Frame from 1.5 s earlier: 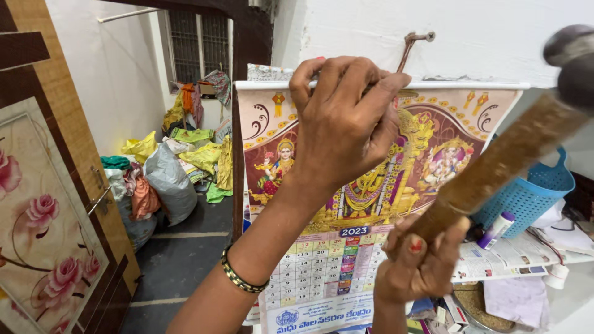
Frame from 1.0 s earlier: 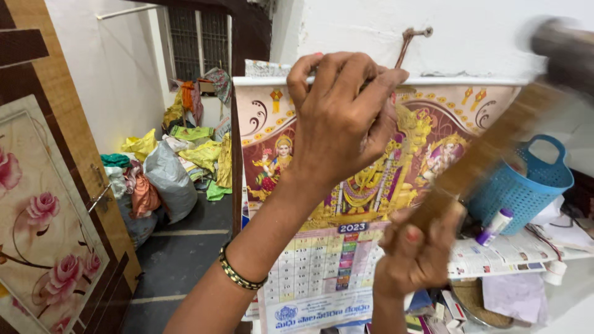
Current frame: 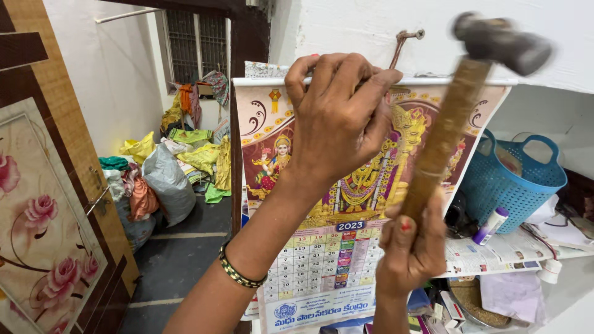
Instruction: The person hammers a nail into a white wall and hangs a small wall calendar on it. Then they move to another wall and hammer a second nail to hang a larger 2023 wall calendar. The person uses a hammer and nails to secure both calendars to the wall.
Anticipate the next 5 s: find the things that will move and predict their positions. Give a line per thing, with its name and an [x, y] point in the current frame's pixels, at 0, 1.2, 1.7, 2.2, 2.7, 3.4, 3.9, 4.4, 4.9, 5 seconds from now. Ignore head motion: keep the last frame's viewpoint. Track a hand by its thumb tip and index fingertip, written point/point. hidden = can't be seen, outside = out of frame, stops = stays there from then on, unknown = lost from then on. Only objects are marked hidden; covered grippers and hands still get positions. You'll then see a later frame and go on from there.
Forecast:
hammer with wooden handle: [451, 121] [506, 141] [493, 143] [450, 135] [435, 116] [509, 133] [453, 138] [449, 125] [499, 133] [529, 148]
right hand: [406, 221]/[441, 194] [416, 232]/[458, 209] [412, 227]/[449, 206] [399, 229]/[435, 202] [401, 219]/[435, 192] [428, 230]/[469, 205] [407, 235]/[442, 209] [415, 228]/[446, 201] [420, 236]/[460, 210] [424, 244]/[469, 218]

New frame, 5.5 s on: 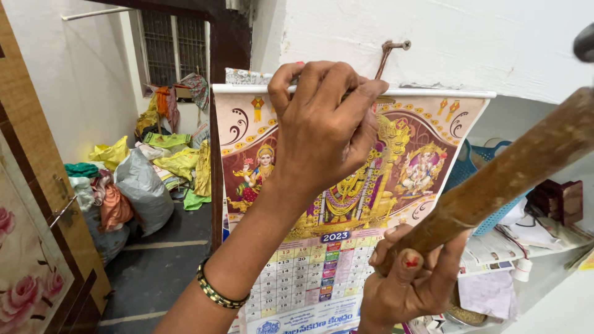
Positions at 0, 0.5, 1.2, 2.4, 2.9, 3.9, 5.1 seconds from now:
hammer with wooden handle: [524, 165] [484, 156] [460, 136] [453, 135] [512, 173] [537, 193] [463, 135]
right hand: [411, 254]/[454, 232] [399, 243]/[434, 217] [398, 233]/[430, 208] [406, 236]/[435, 209] [415, 257]/[454, 237] [425, 263]/[459, 240] [408, 238]/[438, 212]

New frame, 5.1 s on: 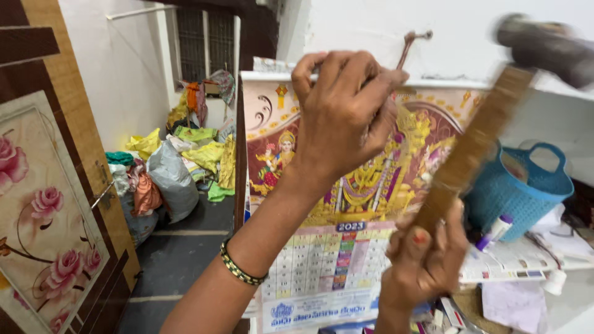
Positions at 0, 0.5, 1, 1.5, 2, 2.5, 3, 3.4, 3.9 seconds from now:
hammer with wooden handle: [481, 132] [457, 129] [502, 140] [530, 168] [497, 148] [434, 123] [425, 127] [439, 130] [500, 180]
right hand: [421, 230]/[452, 207] [412, 236]/[438, 207] [421, 237]/[452, 217] [431, 245]/[469, 219] [412, 230]/[442, 207] [407, 221]/[428, 199] [393, 222]/[419, 196] [404, 225]/[429, 202] [443, 268]/[466, 237]

